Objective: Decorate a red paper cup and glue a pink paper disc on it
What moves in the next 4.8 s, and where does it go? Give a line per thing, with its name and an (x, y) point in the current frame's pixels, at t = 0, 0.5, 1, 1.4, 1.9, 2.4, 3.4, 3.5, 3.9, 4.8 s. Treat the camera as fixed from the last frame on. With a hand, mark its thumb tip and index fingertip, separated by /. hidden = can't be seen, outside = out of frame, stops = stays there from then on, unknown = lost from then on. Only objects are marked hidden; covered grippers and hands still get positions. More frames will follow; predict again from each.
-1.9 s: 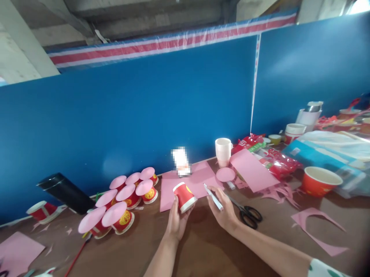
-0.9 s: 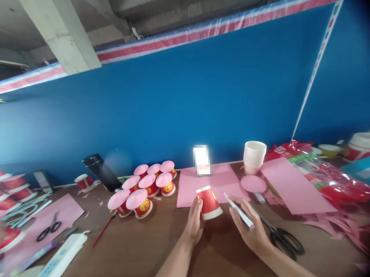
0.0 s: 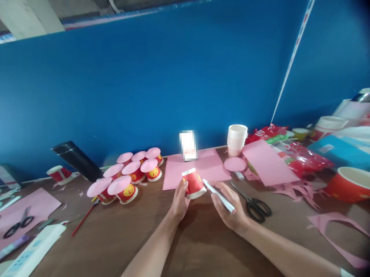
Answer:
left hand: (187, 181)/(191, 180) (188, 182)/(193, 178) (196, 185)/(201, 181) stops

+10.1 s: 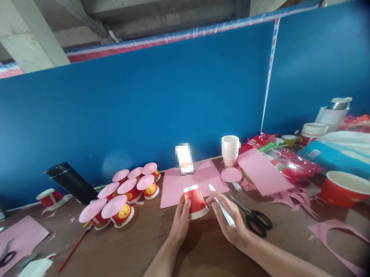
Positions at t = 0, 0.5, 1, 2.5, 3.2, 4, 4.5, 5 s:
red paper cup with gold emblems: (195, 202) (194, 201) (192, 201) (192, 199) (192, 198) (193, 198) (190, 195) (194, 198)
white marker pen: (223, 206) (219, 201) (214, 202) (212, 206) (212, 204) (214, 203) (221, 200) (217, 210)
left hand: (188, 199)/(190, 192) (187, 201)/(184, 195) (183, 198)/(184, 193) (182, 196)/(185, 191) (183, 196)/(185, 192) (188, 201)/(191, 192) (189, 199)/(190, 192) (195, 204)/(192, 193)
right hand: (214, 205)/(209, 194) (213, 200)/(208, 190) (209, 202)/(205, 194) (207, 209)/(200, 198) (209, 210)/(201, 200) (211, 206)/(203, 198) (215, 198)/(209, 190) (212, 209)/(207, 204)

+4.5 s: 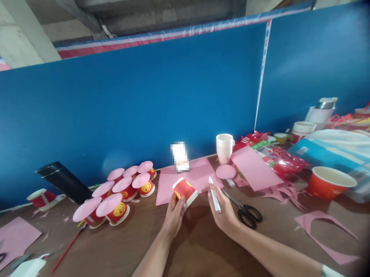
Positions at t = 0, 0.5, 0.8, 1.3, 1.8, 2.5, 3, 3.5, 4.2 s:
white marker pen: (214, 195) (210, 205) stops
left hand: (184, 196)/(185, 189) (189, 200)/(187, 190) stops
right hand: (209, 194)/(203, 186) (205, 204)/(200, 199) (205, 205)/(199, 201) (204, 205)/(197, 199) (204, 204)/(197, 199) (206, 201)/(199, 196) (205, 201)/(198, 199) (207, 198)/(203, 199) (205, 201)/(201, 201)

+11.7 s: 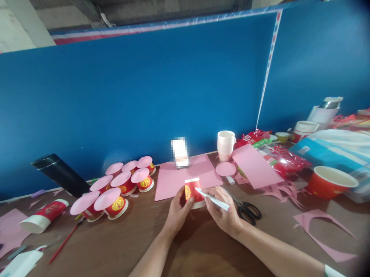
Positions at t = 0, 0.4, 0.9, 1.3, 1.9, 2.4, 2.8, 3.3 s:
white marker pen: (213, 199) (213, 199) (212, 198) (212, 199) (212, 198) (212, 198) (212, 198) (217, 192)
right hand: (207, 198)/(202, 194) (207, 196)/(202, 194) (207, 197)/(202, 194) (207, 197)/(202, 194) (207, 197)/(202, 194) (207, 196)/(202, 195) (206, 197)/(202, 195) (211, 192)/(208, 185)

